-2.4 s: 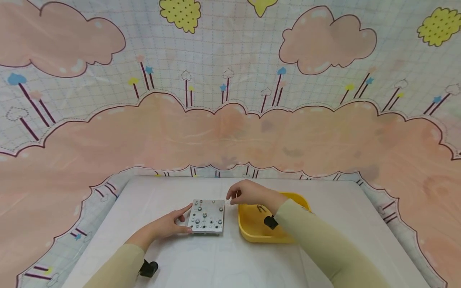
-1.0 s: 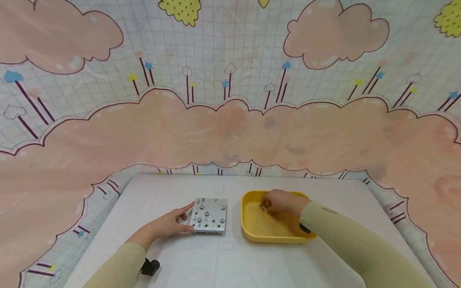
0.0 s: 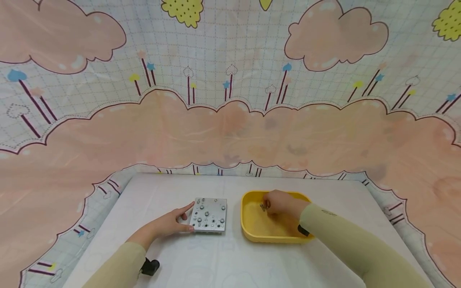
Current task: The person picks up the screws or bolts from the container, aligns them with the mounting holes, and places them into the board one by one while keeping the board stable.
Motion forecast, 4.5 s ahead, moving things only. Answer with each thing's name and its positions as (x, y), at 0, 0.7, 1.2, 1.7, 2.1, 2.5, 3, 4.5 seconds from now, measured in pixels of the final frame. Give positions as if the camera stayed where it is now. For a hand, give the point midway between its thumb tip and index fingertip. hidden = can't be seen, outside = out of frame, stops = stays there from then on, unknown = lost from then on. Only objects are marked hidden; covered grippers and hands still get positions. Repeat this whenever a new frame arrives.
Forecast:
small metal screw: (265, 206) (266, 199) (246, 197) (216, 201) (200, 204) (196, 208) (195, 211) (196, 213)
right hand: (263, 210) (258, 198) (240, 197) (209, 199) (196, 206) (193, 208) (191, 210) (214, 195)

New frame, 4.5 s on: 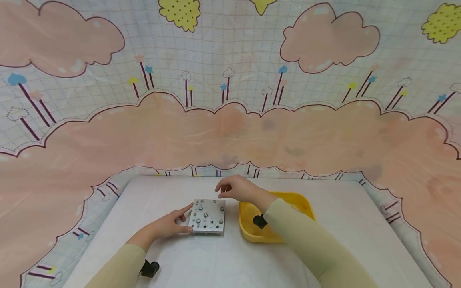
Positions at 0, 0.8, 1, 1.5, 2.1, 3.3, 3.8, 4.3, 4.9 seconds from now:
small metal screw: (260, 208) (260, 208) (260, 208) (260, 208) (260, 208) (260, 207) (258, 201) (253, 198) (222, 207)
right hand: (213, 195) (252, 199) (254, 201) (255, 208) (253, 211) (253, 211) (252, 202) (247, 198) (218, 208)

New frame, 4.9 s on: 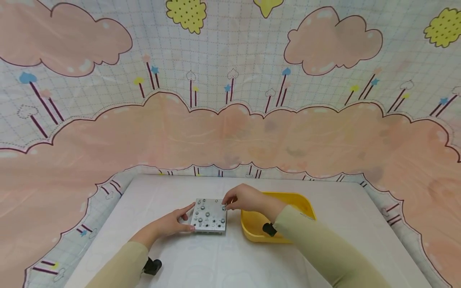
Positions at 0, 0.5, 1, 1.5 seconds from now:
small metal screw: (224, 206) (214, 216) stops
right hand: (220, 208) (209, 216) (208, 219) (208, 220)

